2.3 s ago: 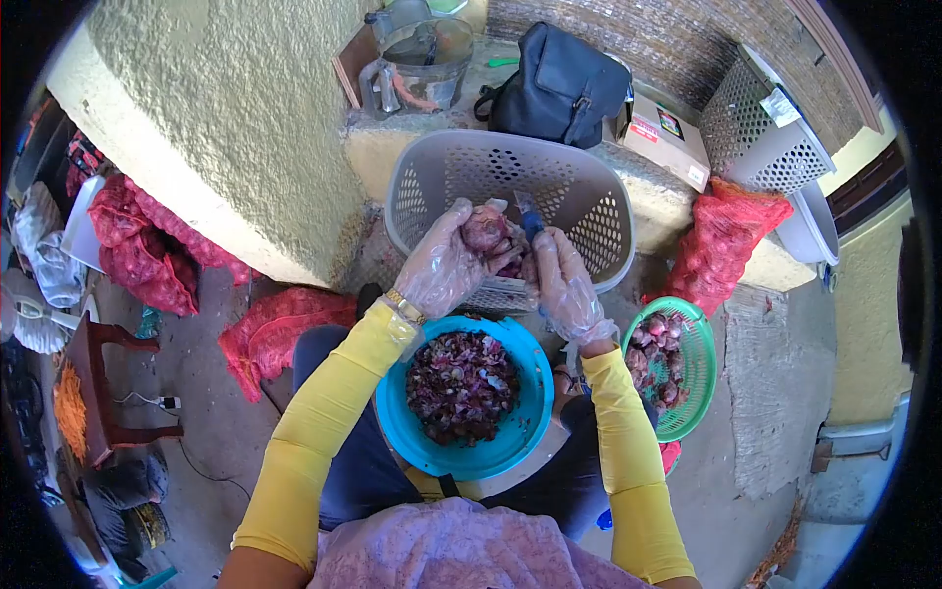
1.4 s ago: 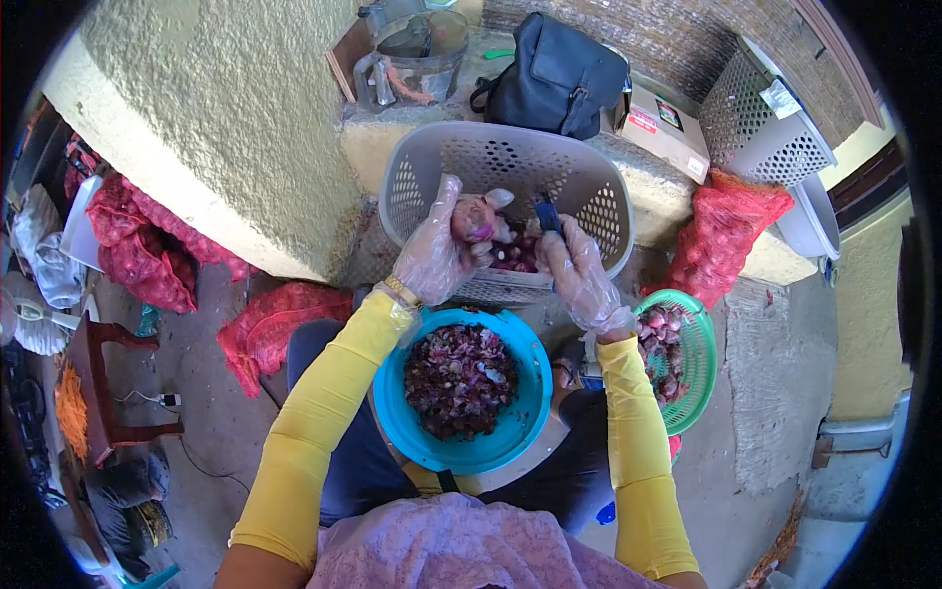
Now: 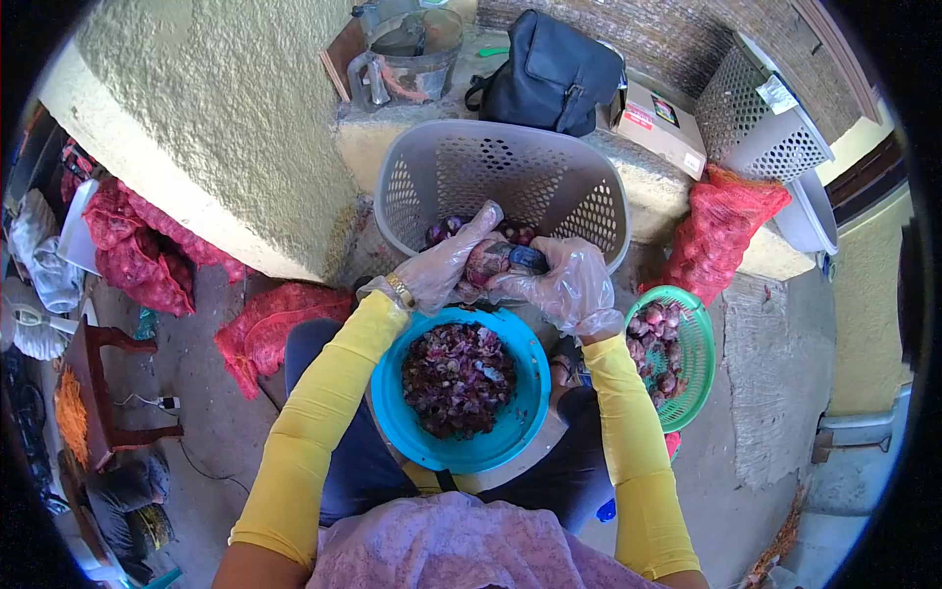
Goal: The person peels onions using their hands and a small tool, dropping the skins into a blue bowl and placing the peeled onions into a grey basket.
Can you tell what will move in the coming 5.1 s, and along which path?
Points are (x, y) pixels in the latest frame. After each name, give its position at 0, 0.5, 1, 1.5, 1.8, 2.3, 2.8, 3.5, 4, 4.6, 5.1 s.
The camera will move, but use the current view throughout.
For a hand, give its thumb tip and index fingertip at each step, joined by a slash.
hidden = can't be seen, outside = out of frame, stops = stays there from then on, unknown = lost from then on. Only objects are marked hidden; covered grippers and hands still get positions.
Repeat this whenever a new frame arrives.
red onion: (487, 262) (484, 265) (478, 277) (476, 266) (473, 253) (484, 245) (475, 243) (480, 246) (482, 250) (484, 251) (473, 245)
small blue-handled knife: (524, 259) (523, 262) (515, 271) (512, 263) (504, 256) (513, 251) (503, 252) (508, 251) (513, 255) (512, 256) (500, 257)
left hand: (490, 210)/(514, 253) (491, 208)/(512, 247) (496, 234)/(509, 260) (488, 228)/(497, 260) (476, 209)/(494, 236) (473, 206)/(507, 233) (462, 206)/(495, 204) (472, 205)/(509, 214) (474, 210)/(517, 224) (474, 209)/(514, 220) (461, 209)/(500, 214)
right hand: (495, 286)/(530, 259) (493, 291)/(527, 261) (490, 301)/(527, 268) (486, 284)/(518, 270) (483, 269)/(497, 268) (482, 274)/(514, 259) (470, 268)/(505, 255) (475, 274)/(507, 255) (486, 273)/(507, 264) (480, 280)/(512, 251) (472, 273)/(502, 265)

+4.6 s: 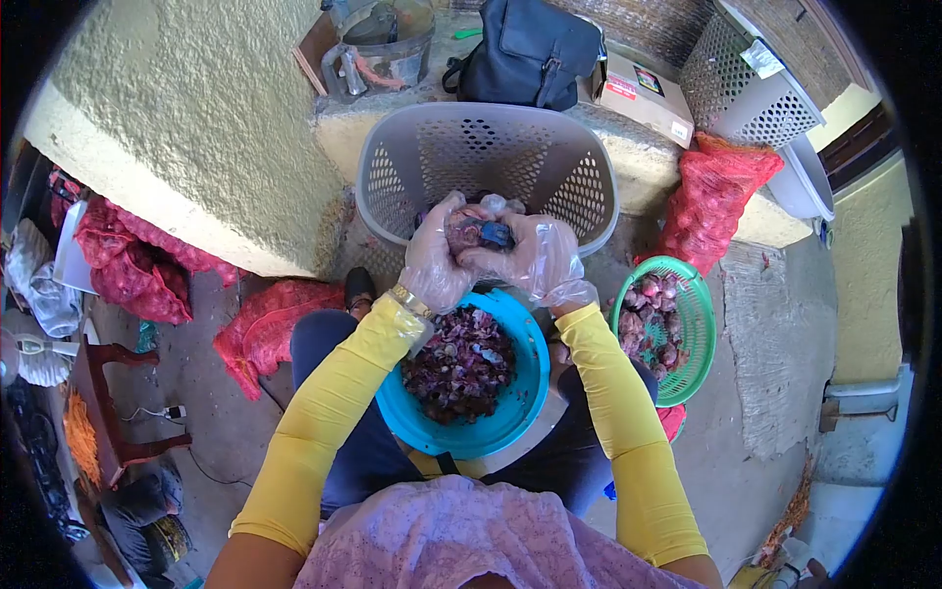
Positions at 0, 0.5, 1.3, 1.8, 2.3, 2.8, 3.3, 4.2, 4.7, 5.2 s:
red onion: (465, 231) (454, 226) (446, 222) (462, 223) (460, 226) (460, 227) (483, 217) (476, 233) (473, 240) (478, 241)
small blue-handled knife: (495, 234) (482, 236) (476, 234) (489, 232) (488, 233) (491, 235) (514, 225) (522, 270) (514, 271) (502, 266)
left hand: (452, 189)/(494, 197) (439, 190)/(480, 192) (428, 190)/(463, 182) (450, 191)/(493, 198) (444, 184)/(477, 197) (455, 188)/(487, 203) (466, 201)/(498, 189) (487, 265)/(493, 216) (482, 264)/(481, 235) (481, 264)/(484, 234)
right hand: (463, 260)/(495, 229) (454, 254)/(486, 244) (451, 246)/(471, 247) (467, 249)/(494, 239) (463, 253)/(490, 235) (464, 255)/(482, 244) (487, 233)/(502, 250) (515, 302)/(532, 254) (507, 307)/(525, 261) (527, 312)/(509, 270)

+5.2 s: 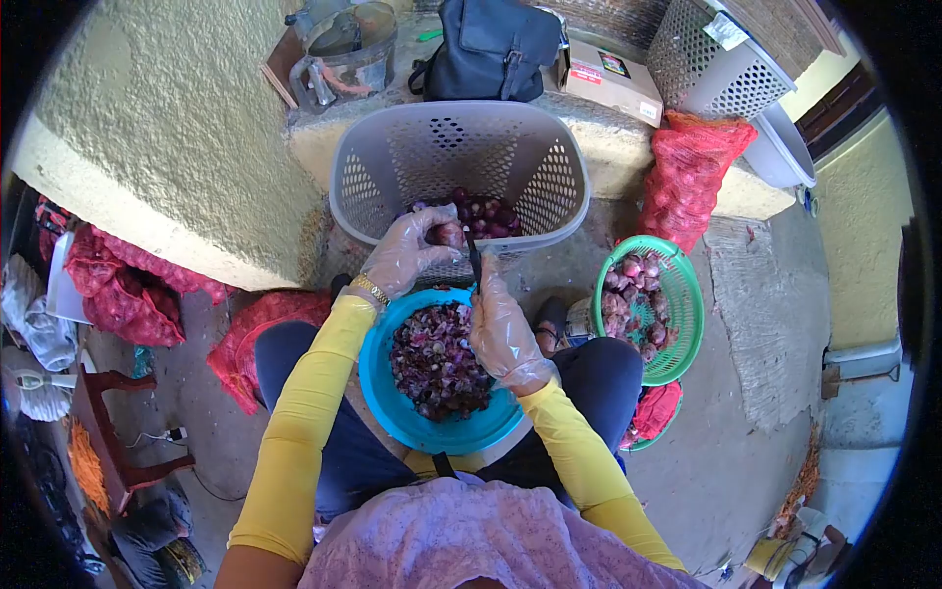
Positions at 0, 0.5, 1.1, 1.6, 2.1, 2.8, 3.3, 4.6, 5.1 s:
red onion: (449, 234) (446, 234) (447, 234) (446, 234) (442, 236) (443, 218) (409, 186) (405, 171) (434, 179)
small blue-handled knife: (474, 256) (471, 254) (466, 254) (466, 254) (477, 281) (499, 224) (485, 248) (482, 203) (489, 200)
left hand: (454, 256)/(454, 227) (455, 257)/(455, 226) (455, 259)/(459, 224) (454, 256)/(459, 223) (447, 263)/(459, 224) (436, 224)/(449, 194) (391, 175)/(418, 164) (378, 163)/(408, 165) (414, 185)/(429, 153)
right hand: (502, 299)/(481, 259) (481, 303)/(479, 272) (464, 303)/(476, 263) (450, 300)/(476, 262) (467, 309)/(483, 284) (464, 249)/(472, 234) (463, 274)/(471, 268) (488, 232)/(465, 217) (444, 219)/(479, 215)

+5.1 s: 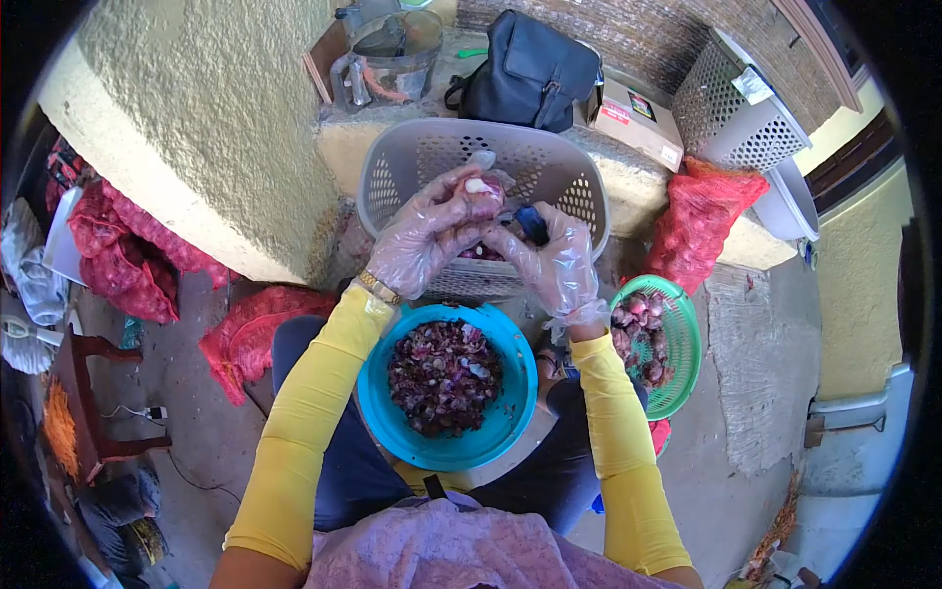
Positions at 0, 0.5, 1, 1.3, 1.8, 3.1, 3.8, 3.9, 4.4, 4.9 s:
red onion: (480, 196) (482, 206) (487, 212) (488, 215) (478, 214) (500, 256) (513, 251) (513, 256) (519, 236) (517, 234)
small blue-handled knife: (530, 224) (525, 228) (518, 247) (503, 278) (544, 237) (520, 252) (542, 245) (537, 247) (551, 227) (549, 230)
left hand: (461, 199)/(476, 170) (471, 216)/(485, 177) (475, 215)/(486, 186) (475, 214)/(486, 183) (485, 243)/(489, 184) (486, 281)/(503, 232) (502, 294)/(508, 214) (496, 287)/(509, 221) (482, 292)/(494, 273) (496, 317)/(500, 237)
right hand: (486, 236)/(516, 237) (488, 235)/(519, 242) (485, 255)/(510, 256) (481, 302)/(513, 280) (494, 257)/(507, 239) (486, 273)/(494, 264) (515, 263)/(500, 249) (512, 263)/(498, 252) (531, 227)/(507, 244) (539, 220)/(507, 246)

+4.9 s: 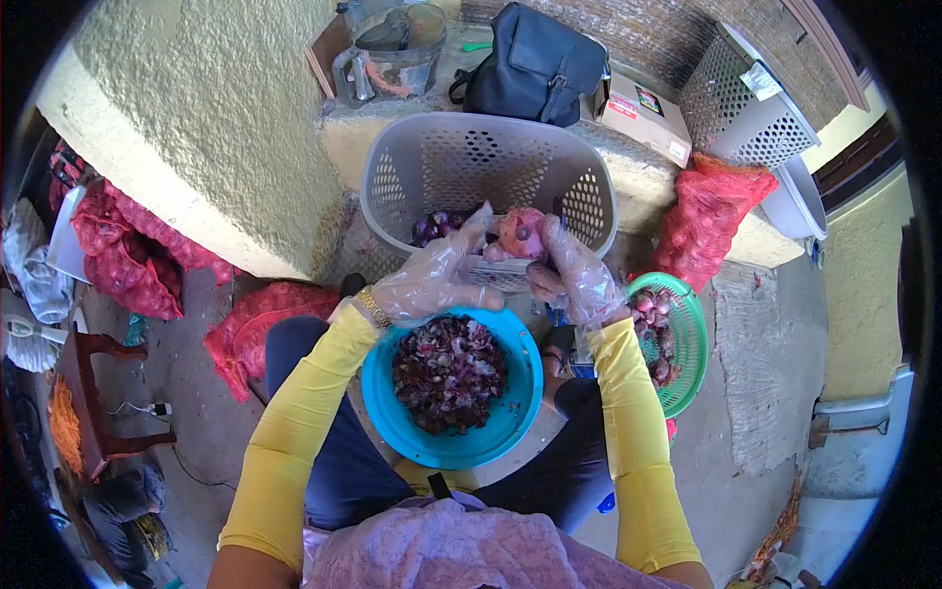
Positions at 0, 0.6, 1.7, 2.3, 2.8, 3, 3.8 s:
red onion: (523, 231) (507, 235) (491, 228) (495, 236) (474, 247) (474, 252) (474, 257)
small blue-handled knife: (555, 227) (553, 230) (557, 228) (539, 233) (521, 250) (514, 252) (512, 258)
left hand: (501, 316)/(505, 233) (511, 267)/(519, 214) (494, 255)/(497, 192) (492, 230)/(510, 204) (470, 203)/(498, 231) (473, 207)/(499, 235) (480, 215)/(492, 246)
right hand: (544, 216)/(512, 243) (525, 226)/(508, 238) (556, 208)/(542, 207) (497, 268)/(527, 242) (485, 279)/(513, 246) (480, 282)/(506, 247) (485, 274)/(500, 253)

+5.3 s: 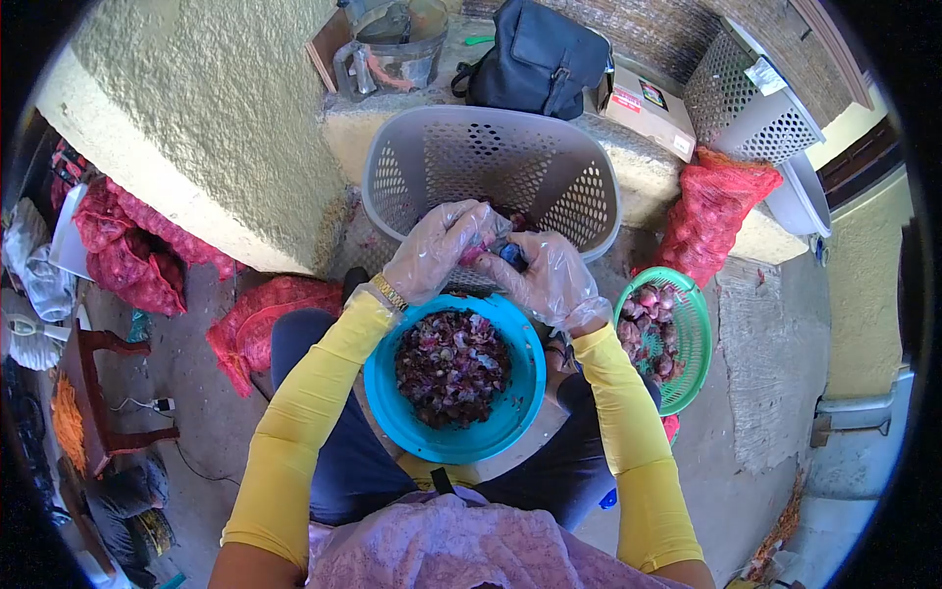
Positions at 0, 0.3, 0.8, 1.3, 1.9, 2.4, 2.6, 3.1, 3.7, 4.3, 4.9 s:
small blue-handled knife: (509, 253) (510, 255) (502, 267) (513, 256) (508, 264) (503, 274) (514, 259) (505, 264) (518, 248) (514, 255) (501, 284)
left hand: (486, 209)/(486, 239) (487, 210)/(484, 243) (486, 209)/(489, 245) (477, 203)/(491, 239) (493, 241)/(493, 256) (490, 219)/(496, 255) (475, 220)/(486, 239) (488, 232)/(499, 235) (479, 218)/(496, 230) (484, 267)/(504, 217) (486, 208)/(500, 224)
right hand: (484, 266)/(495, 254) (486, 265)/(491, 258) (479, 277)/(496, 270) (478, 285)/(505, 255) (477, 296)/(504, 261) (475, 299)/(504, 263) (478, 290)/(507, 251) (477, 281)/(498, 251) (482, 273)/(515, 241) (484, 265)/(506, 252) (478, 299)/(507, 282)

